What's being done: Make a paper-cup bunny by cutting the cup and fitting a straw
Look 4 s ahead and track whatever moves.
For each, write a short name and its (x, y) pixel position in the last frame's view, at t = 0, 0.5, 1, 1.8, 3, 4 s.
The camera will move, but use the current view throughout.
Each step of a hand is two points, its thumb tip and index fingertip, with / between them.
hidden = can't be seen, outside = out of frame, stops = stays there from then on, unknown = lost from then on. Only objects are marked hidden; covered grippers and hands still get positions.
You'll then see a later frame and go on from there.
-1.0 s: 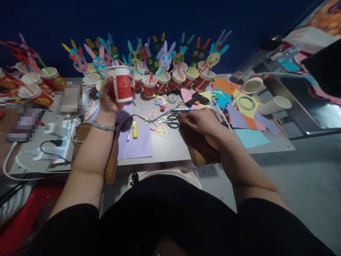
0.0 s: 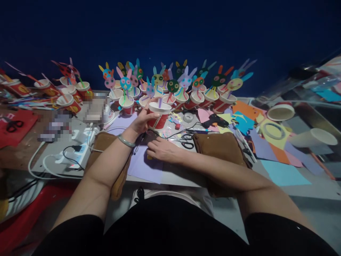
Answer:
red paper cup with a purple straw: (159, 116) (169, 127) (173, 137) (169, 141) stops
yellow glue tube: (178, 132) (200, 122) (193, 124) (182, 128) stops
left hand: (160, 115)/(162, 100) (171, 129)/(169, 115) (179, 136)/(176, 126) (175, 132)/(174, 130) stops
right hand: (149, 151)/(150, 152) (196, 124)/(195, 121) (185, 127)/(188, 121) (178, 132)/(176, 125) (174, 134)/(174, 125) (177, 129)/(176, 127)

